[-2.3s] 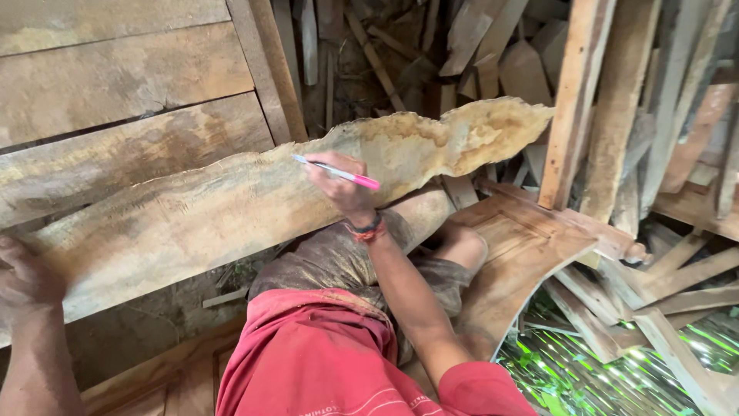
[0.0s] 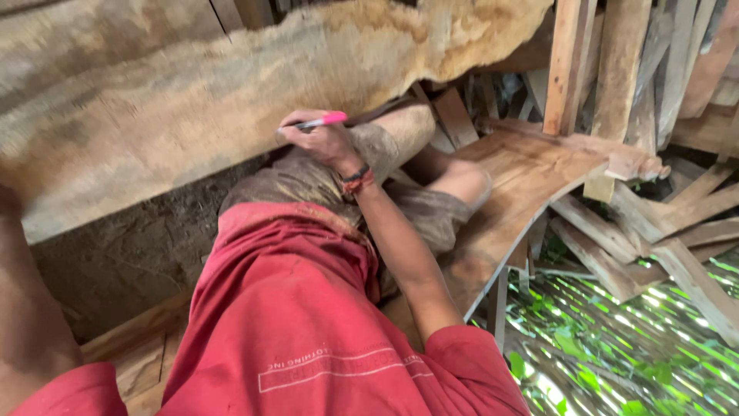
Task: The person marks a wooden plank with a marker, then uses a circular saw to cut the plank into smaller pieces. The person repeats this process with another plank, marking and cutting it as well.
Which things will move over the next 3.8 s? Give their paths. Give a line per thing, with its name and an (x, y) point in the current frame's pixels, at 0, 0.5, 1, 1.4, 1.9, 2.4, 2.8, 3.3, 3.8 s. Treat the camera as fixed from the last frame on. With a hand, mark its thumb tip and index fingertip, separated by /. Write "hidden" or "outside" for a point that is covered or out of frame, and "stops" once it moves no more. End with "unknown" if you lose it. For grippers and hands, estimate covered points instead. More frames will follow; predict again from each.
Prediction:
marker with pink cap: (314, 122) (459, 103) (453, 85) outside outside outside outside outside outside
rough-edged wooden plank: hidden (183, 124) (196, 92) outside outside outside outside outside outside
right hand: (284, 129)/(283, 126) (456, 72)/(482, 88) (467, 26)/(444, 10) outside outside outside outside outside (507, 38)/(511, 25)

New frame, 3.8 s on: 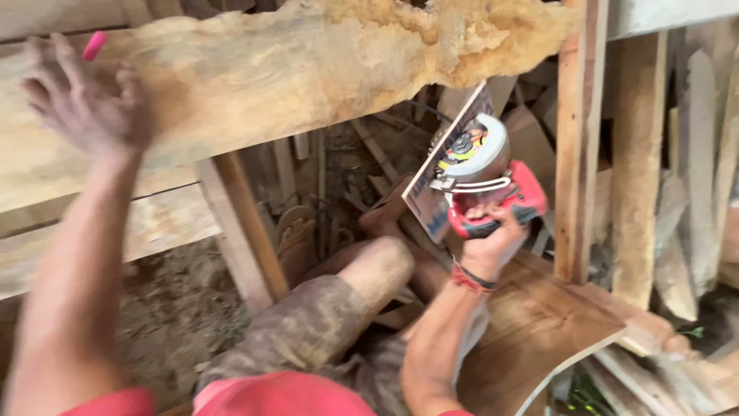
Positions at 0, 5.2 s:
marker with pink cap: (91, 49) (135, 67)
rough-edged wooden plank: (196, 92) (82, 138)
red circular saw with base plate: (473, 173) (282, 1)
left hand: (119, 86)/(61, 37) (140, 78)/(98, 43)
right hand: (496, 215)/(501, 202) outside

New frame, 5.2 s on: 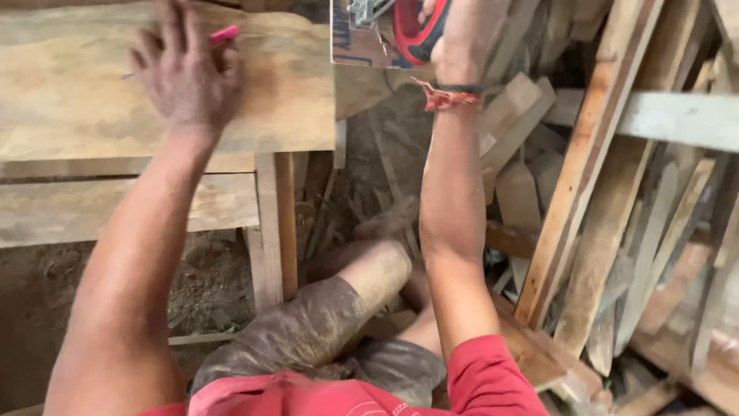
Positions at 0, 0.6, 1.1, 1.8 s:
marker with pink cap: (217, 38) (199, 27) stops
rough-edged wooden plank: (139, 92) (217, 79) (206, 79) (189, 78)
red circular saw with base plate: (387, 29) (453, 114) (442, 122) (397, 166)
left hand: (216, 49)/(190, 5) (193, 55)/outside unknown
right hand: outside (523, 135)/(501, 100) (491, 152)/(470, 125) (412, 202)/(413, 192)

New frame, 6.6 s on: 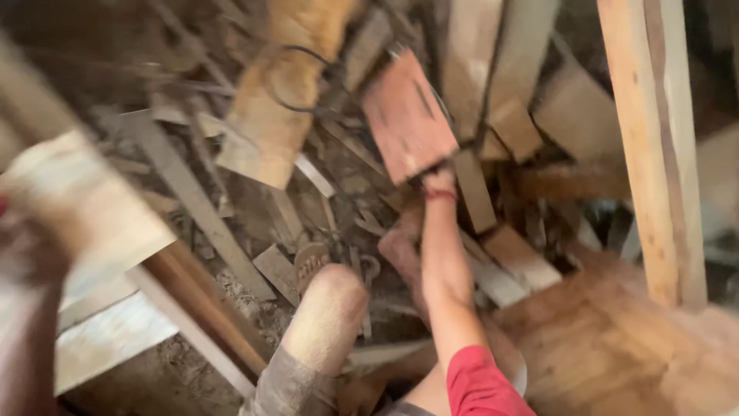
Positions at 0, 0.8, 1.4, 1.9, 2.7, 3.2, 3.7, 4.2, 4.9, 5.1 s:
rough-edged wooden plank: hidden outside outside (86, 414) (110, 412) outside (126, 404) (115, 410) outside outside
right hand: (414, 150)/(428, 123) (252, 168)/(258, 156) (249, 323)/(253, 286) (261, 355)/(261, 321) (279, 361)/(261, 326) (277, 355)/(258, 317) (274, 355)/(256, 312) (276, 355)/(262, 308) (237, 340)/(241, 287) (213, 341)/(212, 296)

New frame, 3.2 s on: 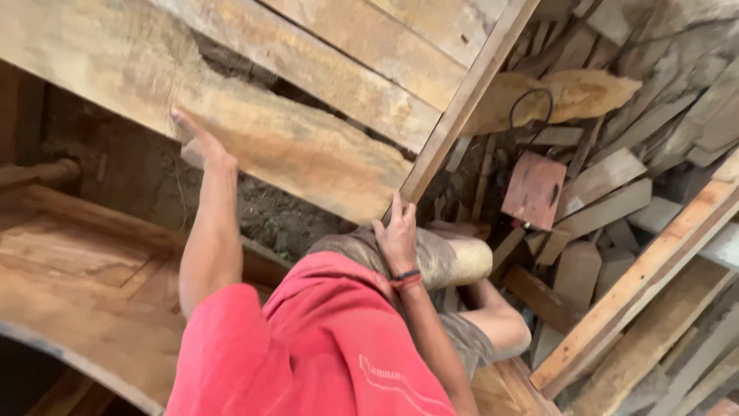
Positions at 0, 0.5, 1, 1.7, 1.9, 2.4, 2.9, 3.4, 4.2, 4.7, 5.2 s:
rough-edged wooden plank: (202, 104) (277, 144) (259, 137) (266, 117) (263, 132) (495, 61) (508, 126) (490, 131) (732, 94) (606, 109) (495, 151)
left hand: (172, 104)/(202, 132) (167, 111)/(198, 127) (156, 110)/(177, 126) (135, 17)/(161, 28) (97, 28)/(130, 17) (444, 45)/(422, 63) (482, 126)/(492, 148) (465, 129)/(471, 139) outside outside (452, 133)/(449, 131)
right hand: (374, 223)/(398, 193) (371, 221)/(408, 190) (366, 222)/(404, 191) (369, 190)/(419, 170) (390, 179)/(424, 159) (478, 291)/(487, 276) (477, 353)/(489, 336) (495, 357)/(498, 341) outside (723, 353)/(730, 333) (493, 309)/(502, 304)

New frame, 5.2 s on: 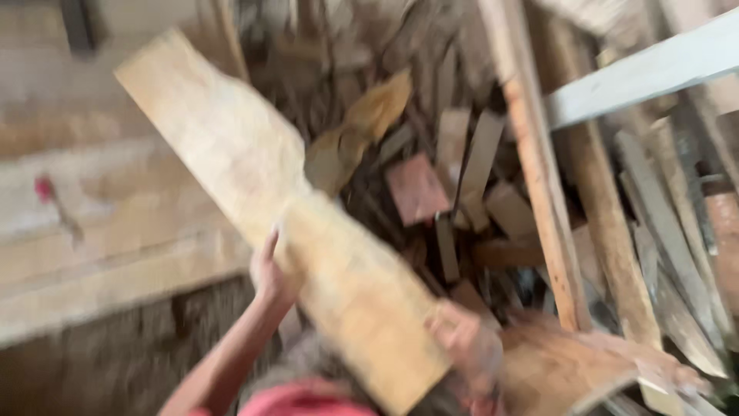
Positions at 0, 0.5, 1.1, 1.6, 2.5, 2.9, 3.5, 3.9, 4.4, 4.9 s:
rough-edged wooden plank: (289, 220) (247, 145) (204, 208) (248, 171) (248, 130) (236, 128) (230, 135) (227, 140) (267, 188) (274, 210)
red circular saw with base plate: (418, 190) (418, 190) (418, 190) (418, 190) (418, 190) (418, 190) (413, 195) (414, 188) (418, 245) (363, 289)
left hand: (269, 226)/(277, 222) (242, 251)/(262, 259) (244, 313)/(265, 304) (249, 286)/(243, 301) (259, 265)/(234, 279) (263, 248)/(224, 228) unknown
right hand: (426, 317)/(432, 306) (334, 285)/(333, 281) (279, 370)/(285, 333) (305, 299)/(314, 282) (311, 248)/(325, 236) (307, 249)/(316, 236) (437, 217)/(427, 214) (434, 183)/(433, 177) (433, 261)/(435, 241) (369, 332)/(370, 315)

